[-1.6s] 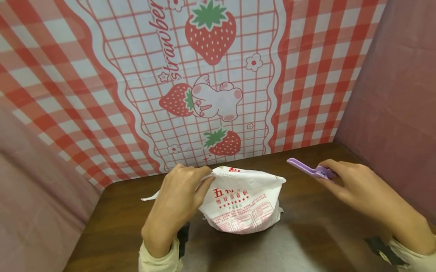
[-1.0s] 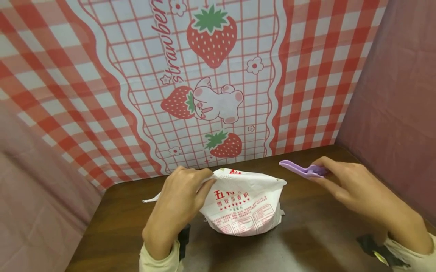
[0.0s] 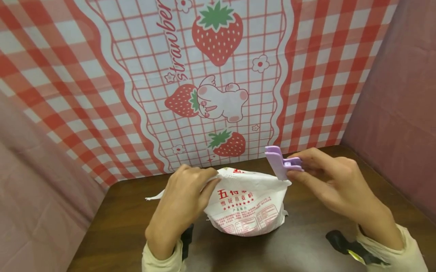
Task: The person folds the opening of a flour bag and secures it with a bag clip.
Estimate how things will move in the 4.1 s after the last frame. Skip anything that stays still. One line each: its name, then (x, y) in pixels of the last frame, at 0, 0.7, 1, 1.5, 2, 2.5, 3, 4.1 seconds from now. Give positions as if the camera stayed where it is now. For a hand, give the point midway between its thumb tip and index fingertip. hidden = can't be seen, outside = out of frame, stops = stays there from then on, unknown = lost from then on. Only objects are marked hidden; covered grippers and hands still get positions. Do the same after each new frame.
purple bag clip: (281, 162) (269, 168) (266, 169) (266, 170) (266, 170) (261, 173) (258, 176) (256, 177)
left hand: (224, 180) (226, 176) (226, 177) (236, 177) stops
right hand: (293, 172) (283, 173) (280, 174) (276, 176) (277, 178) (275, 178) (271, 181) (268, 184)

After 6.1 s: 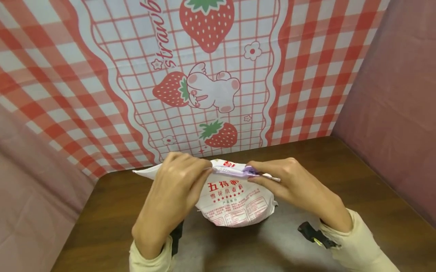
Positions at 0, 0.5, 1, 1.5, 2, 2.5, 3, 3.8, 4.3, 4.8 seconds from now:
purple bag clip: (245, 171) (248, 170) (249, 173) (250, 176) (250, 176) (250, 176) (250, 179) (250, 180) (250, 179) (247, 171)
left hand: (216, 170) (216, 169) (225, 171) (227, 205) (212, 223) (208, 215) (221, 211) (223, 210) (223, 210) (222, 202)
right hand: (253, 176) (251, 173) (257, 176) (280, 181) (282, 188) (282, 194) (267, 202) (267, 201) (267, 199) (264, 194)

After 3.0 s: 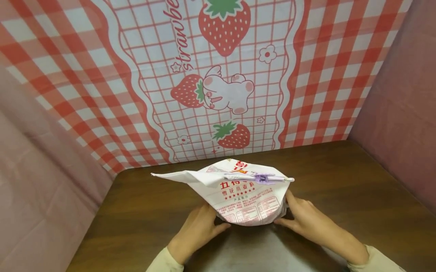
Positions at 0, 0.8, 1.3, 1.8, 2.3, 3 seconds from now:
white flour bag with red print: (244, 192) (244, 192) (244, 191) (243, 185) (240, 176) (237, 163)
purple bag clip: (262, 178) (262, 179) (262, 178) (259, 170) (256, 159) (251, 142)
left hand: (232, 209) (235, 208) (234, 209) (233, 200) (232, 192) (231, 178)
right hand: (279, 203) (278, 201) (278, 200) (275, 195) (272, 188) (267, 173)

